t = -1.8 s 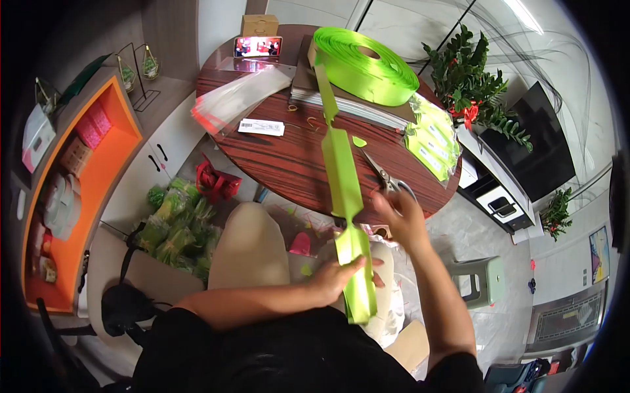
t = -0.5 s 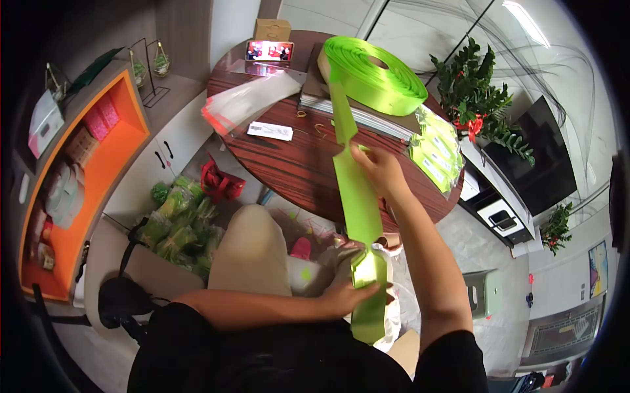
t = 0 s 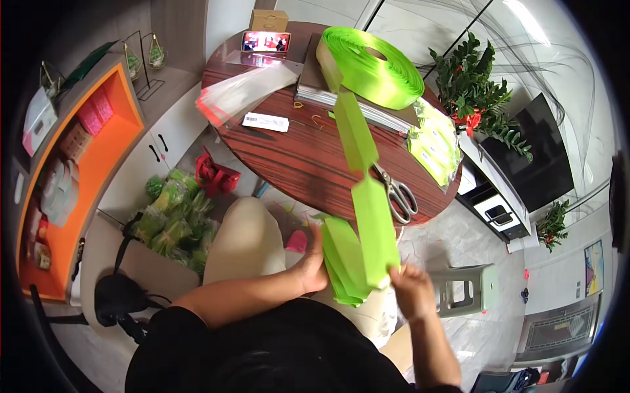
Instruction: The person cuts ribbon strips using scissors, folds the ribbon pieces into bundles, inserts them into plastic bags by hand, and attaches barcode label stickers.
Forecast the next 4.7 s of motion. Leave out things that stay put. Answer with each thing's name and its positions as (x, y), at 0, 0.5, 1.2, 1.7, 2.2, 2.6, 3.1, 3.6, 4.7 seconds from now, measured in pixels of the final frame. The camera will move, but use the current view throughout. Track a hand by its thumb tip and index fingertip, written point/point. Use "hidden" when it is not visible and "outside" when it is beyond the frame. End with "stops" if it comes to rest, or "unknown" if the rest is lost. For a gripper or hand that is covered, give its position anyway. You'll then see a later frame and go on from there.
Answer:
folded green ribbon bundle: (346, 261) (352, 269) (359, 260) (361, 257) (359, 248) (356, 246) (334, 258) (306, 288) (305, 284)
metal scissors: (390, 186) (390, 186) (390, 186) (390, 186) (390, 186) (390, 186) (390, 185) (389, 198) (365, 211)
left hand: (326, 229)/(353, 236) (362, 252)/(374, 255) (341, 237)/(370, 242) (377, 260)/(392, 244) (377, 263)/(383, 239) (373, 243)/(381, 228) (344, 258)/(353, 251) (300, 313)/(326, 299) (305, 317)/(331, 300)
right hand: (390, 270)/(392, 277) (388, 244)/(390, 254) (382, 289)/(385, 299) (370, 296)/(376, 292) (373, 283)/(361, 284) (362, 280)/(353, 288) (414, 202)/(421, 188) (385, 208)/(379, 199) (373, 227)/(357, 226)

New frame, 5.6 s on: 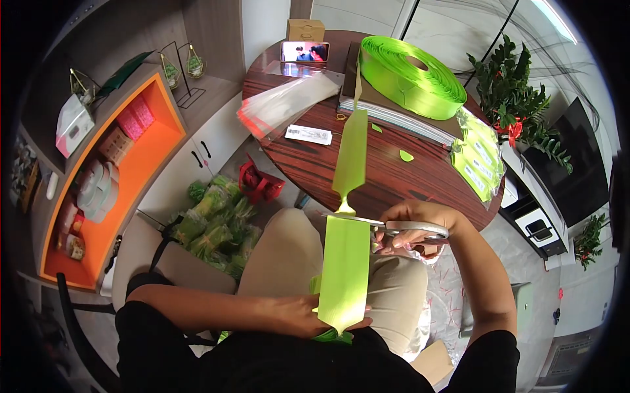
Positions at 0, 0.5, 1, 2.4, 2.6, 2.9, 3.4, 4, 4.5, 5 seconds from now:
folded green ribbon bundle: (341, 303) (363, 290) (387, 292) (415, 290) (414, 312) (415, 328) (398, 295) (373, 253) (367, 247) (401, 232)
metal scissors: (390, 226) (438, 199) stops
left hand: (324, 323)/(349, 320) (362, 319)/(379, 313) (402, 276)/(415, 292) (391, 292)/(408, 284) (391, 305)/(414, 300) (393, 324)/(413, 317) (378, 302)/(386, 296) (385, 234)/(394, 221) (370, 220)/(376, 207) (309, 146)/(311, 136)
right hand: (393, 244)/(384, 240) (440, 209)/(446, 203) (469, 222)/(436, 218) (438, 280)/(441, 267) (440, 307)/(442, 290) (444, 322)/(443, 306) (425, 300)/(442, 259) (386, 274)/(397, 242) (376, 295)/(377, 269) (406, 279)/(409, 261)

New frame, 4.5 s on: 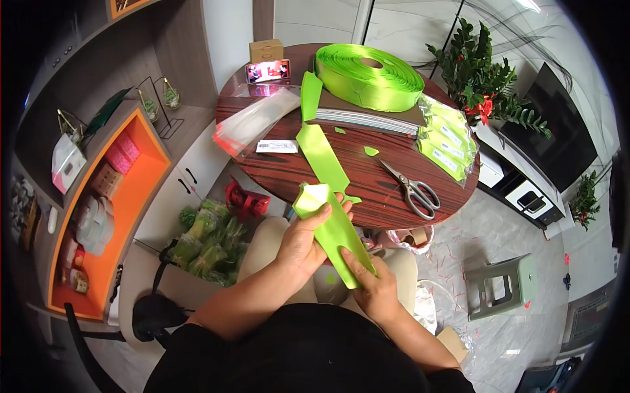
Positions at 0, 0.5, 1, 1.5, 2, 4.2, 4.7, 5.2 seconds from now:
folded green ribbon bundle: (334, 234) (367, 217) (354, 220) (345, 224) (339, 226) (338, 235) stops
left hand: (330, 208)/(338, 198) (275, 156)/(276, 146) (273, 150)/(274, 146) (276, 150)/(274, 145) stops
right hand: (352, 278)/(345, 251) (381, 261)/(379, 242) (372, 258)/(370, 242) (367, 260)/(363, 244) (363, 262)/(359, 246) (363, 271)/(357, 254) stops

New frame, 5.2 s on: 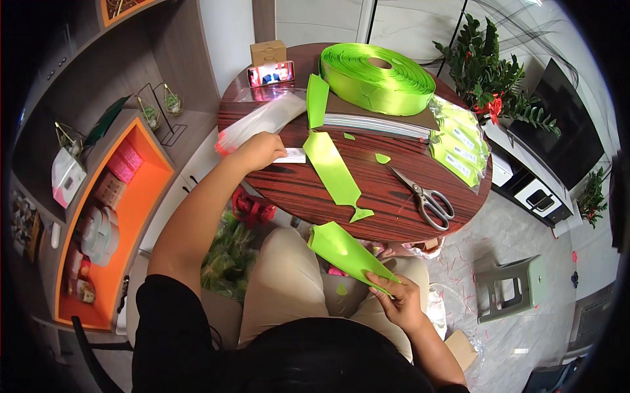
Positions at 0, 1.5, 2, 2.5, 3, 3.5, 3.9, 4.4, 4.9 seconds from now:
folded green ribbon bundle: (349, 255) (348, 259) (346, 251) (364, 222) (355, 192) (397, 201) (365, 245) (362, 250) (365, 252)
white barcode label: (292, 155) (349, 263) (349, 255) (364, 224) (354, 190) (398, 203) (367, 248) (365, 253) (367, 255)
clear plastic bag: hidden hidden hidden (254, 119) (372, 204) (318, 202) (290, 186) (307, 189) (313, 195)
left hand: (283, 157)/(281, 154) (336, 273)/(345, 260) (255, 148)/(259, 139) (240, 123)/(241, 118) (342, 251)/(345, 231) (319, 216)/(333, 214) (295, 196)/(310, 192) (316, 212)/(326, 212) (327, 240)/(334, 232)
right hand: (373, 289)/(369, 275) (374, 302)/(367, 278) (371, 294)/(363, 275) (384, 263)/(378, 254) (382, 235)/(374, 229) (407, 263)/(405, 245) (385, 290)/(384, 274) (387, 294)/(386, 276) (390, 290)/(388, 274)

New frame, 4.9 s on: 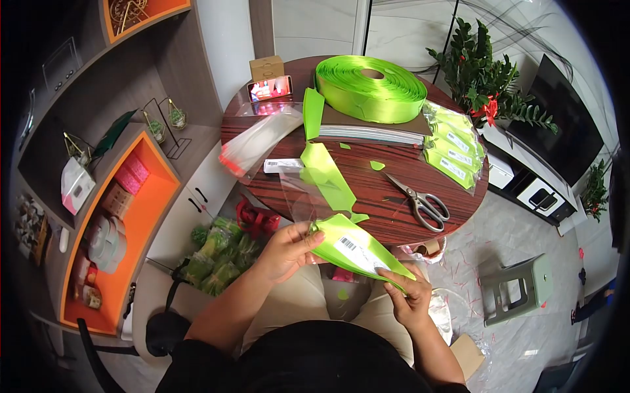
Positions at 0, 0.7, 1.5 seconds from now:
folded green ribbon bundle: (357, 252) (371, 238) (370, 238)
white barcode label: (359, 254) (372, 242) (372, 241)
clear plastic bag: (307, 199) (314, 203) (322, 195)
left hand: (321, 240)/(327, 233) (338, 251)/(339, 252) (339, 253)/(335, 255)

